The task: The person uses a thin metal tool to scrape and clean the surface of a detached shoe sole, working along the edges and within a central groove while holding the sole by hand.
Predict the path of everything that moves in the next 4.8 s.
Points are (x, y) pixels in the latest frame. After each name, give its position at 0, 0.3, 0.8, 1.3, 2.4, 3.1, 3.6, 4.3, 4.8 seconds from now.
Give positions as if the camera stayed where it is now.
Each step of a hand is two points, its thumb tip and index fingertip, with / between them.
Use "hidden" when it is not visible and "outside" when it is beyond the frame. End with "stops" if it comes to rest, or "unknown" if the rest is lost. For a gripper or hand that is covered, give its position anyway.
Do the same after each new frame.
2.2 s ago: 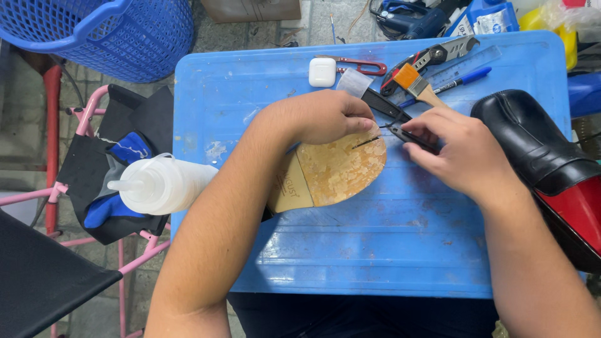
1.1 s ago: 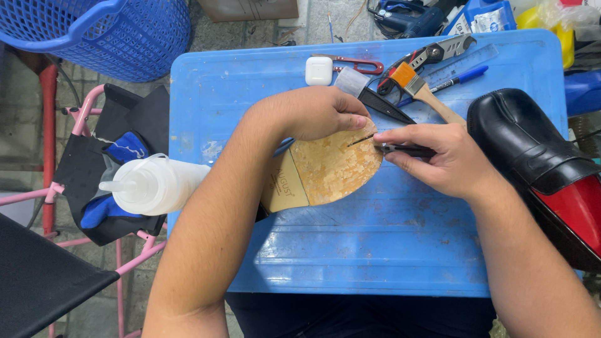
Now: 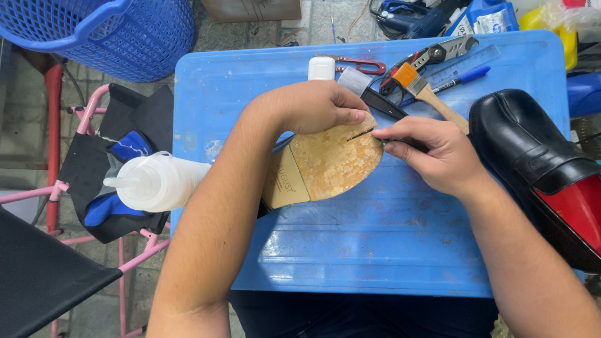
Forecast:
black shoe with worn tan sole: (304, 169) (305, 170) (304, 170) (303, 170) (302, 166) (318, 185) (315, 176) (311, 175) (311, 172)
slim black and red utility knife: (417, 146) (419, 144) (418, 147) (417, 147) (413, 139) (423, 131) (431, 155) (422, 155) (427, 144)
left hand: (362, 118)/(365, 115) (363, 119)/(366, 117) (363, 119)/(366, 117) (361, 120)/(366, 116) (357, 111)/(362, 107) (376, 132)/(372, 128) (368, 122)/(368, 113) (382, 86)/(371, 88) (372, 118)/(357, 121)
right hand: (388, 149)/(378, 134) (393, 149)/(383, 133) (390, 153)/(378, 132) (385, 148)/(377, 134) (384, 136)/(379, 118) (406, 129)/(419, 111) (388, 141)/(386, 127) (380, 143)/(377, 126) (404, 136)/(404, 127)

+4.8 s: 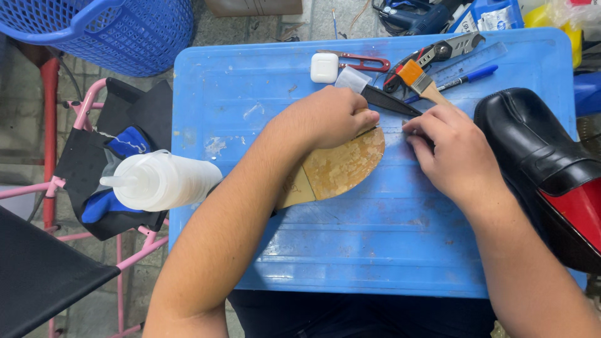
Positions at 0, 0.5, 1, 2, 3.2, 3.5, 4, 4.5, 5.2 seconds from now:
slim black and red utility knife: (430, 146) (419, 150) (402, 153) (404, 142) (418, 147) (420, 146) (419, 145) (426, 145) (426, 144)
left hand: (375, 119)/(360, 121) (366, 101)/(355, 109) (367, 101)/(356, 110) (365, 108)/(361, 104) (374, 132)/(379, 126) (373, 131)/(379, 125) stops
right hand: (408, 138)/(407, 129) (387, 144)/(385, 127) (379, 148)/(377, 124) (389, 135)/(387, 116) (393, 153)/(380, 139) (392, 153)/(380, 139) (393, 148)/(383, 133) (395, 155)/(382, 137) (391, 150)/(381, 135)

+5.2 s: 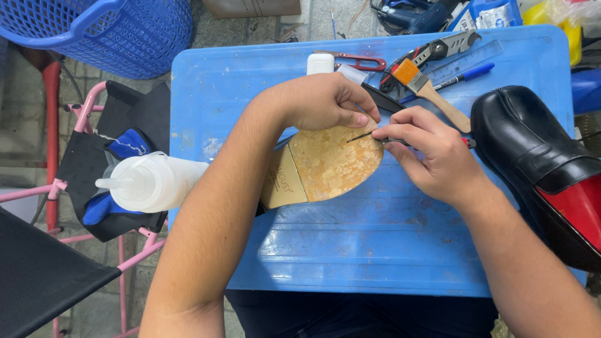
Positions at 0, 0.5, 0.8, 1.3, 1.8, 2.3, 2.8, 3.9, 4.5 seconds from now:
black shoe with worn tan sole: (303, 171) (303, 168) (304, 166) (305, 172) (302, 177) (309, 172) (294, 150) (289, 144) (274, 133)
slim black and red utility knife: (423, 142) (412, 143) (413, 143) (423, 134) (441, 149) stops
left hand: (368, 126)/(374, 119) (367, 123)/(375, 117) (366, 122)/(376, 115) (364, 127)/(373, 120) (378, 143)/(383, 116) (355, 196)/(335, 123) (359, 150)/(329, 137) (358, 145)/(323, 141) (348, 201)/(342, 186)
right hand: (389, 149)/(378, 133) (386, 145)/(378, 130) (388, 142)/(380, 128) (402, 130)/(396, 114) (369, 182)/(362, 118) (391, 154)/(393, 108) (433, 137)/(414, 141) (368, 182)/(358, 146) (352, 176)/(344, 143)

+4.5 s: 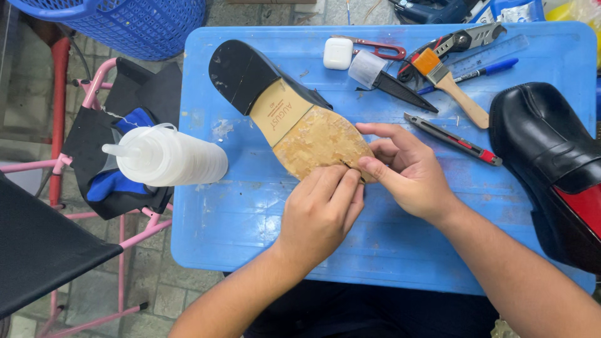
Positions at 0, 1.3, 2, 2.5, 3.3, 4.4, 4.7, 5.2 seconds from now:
black shoe with worn tan sole: (289, 115) (308, 99) (311, 99) (311, 96) (310, 96) (314, 92) (321, 93) (327, 125)
left hand: (361, 189)/(357, 172) (342, 172)/(338, 163) (352, 186)/(349, 179) (353, 182)/(356, 172) (353, 176)/(349, 162) (339, 166)/(333, 158) (307, 146)/(299, 138) (352, 174)/(371, 94)
right hand: (366, 164)/(359, 129) (373, 154)/(372, 124) (386, 143)/(380, 118) (389, 139)/(383, 115) (387, 139)/(381, 115) (401, 127)/(392, 108) (412, 120)/(400, 101) (420, 114)/(404, 102)

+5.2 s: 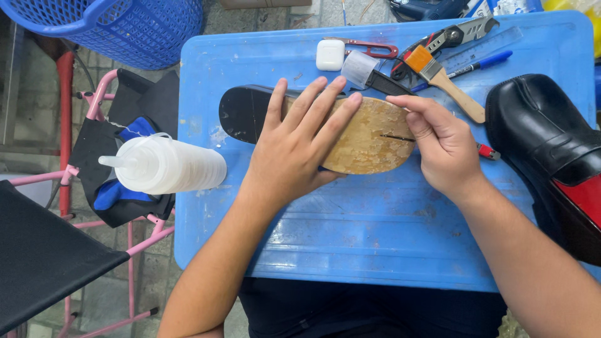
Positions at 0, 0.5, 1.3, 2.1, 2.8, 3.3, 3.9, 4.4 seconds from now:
black shoe with worn tan sole: (317, 128) (312, 121) (307, 112) stops
slim black and red utility knife: (485, 150) (434, 132) (429, 158) (430, 152) (433, 156) (474, 164) stops
left hand: (344, 175)/(356, 95) (329, 171)/(344, 84) (331, 163)/(342, 72) stops
right hand: (408, 114)/(393, 102) (412, 135)/(417, 121) (388, 164)/(382, 147) (378, 162)/(380, 152) (403, 163)/(409, 153) (392, 166)/(394, 152) (370, 165)/(375, 159) (389, 170)/(391, 161)

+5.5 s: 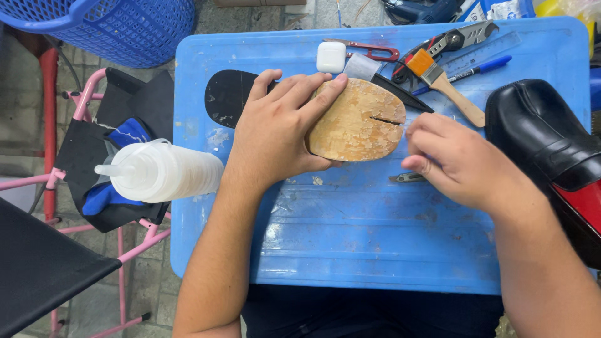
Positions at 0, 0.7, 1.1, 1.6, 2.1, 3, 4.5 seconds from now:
slim black and red utility knife: (413, 177) (421, 156) (421, 153) (421, 153) (421, 153) (420, 151) (407, 157)
left hand: (332, 166)/(343, 74) (329, 166)/(347, 76) (329, 167)/(346, 76) (331, 167)/(346, 78) (331, 168)/(347, 79) (329, 163)/(350, 84) (350, 136)/(327, 50)
right hand: (403, 167)/(417, 161) (385, 170)/(391, 154) (380, 163)/(383, 150) (379, 163)/(383, 150) (377, 164)/(382, 152) (366, 168)/(380, 155) (384, 148)/(394, 122)

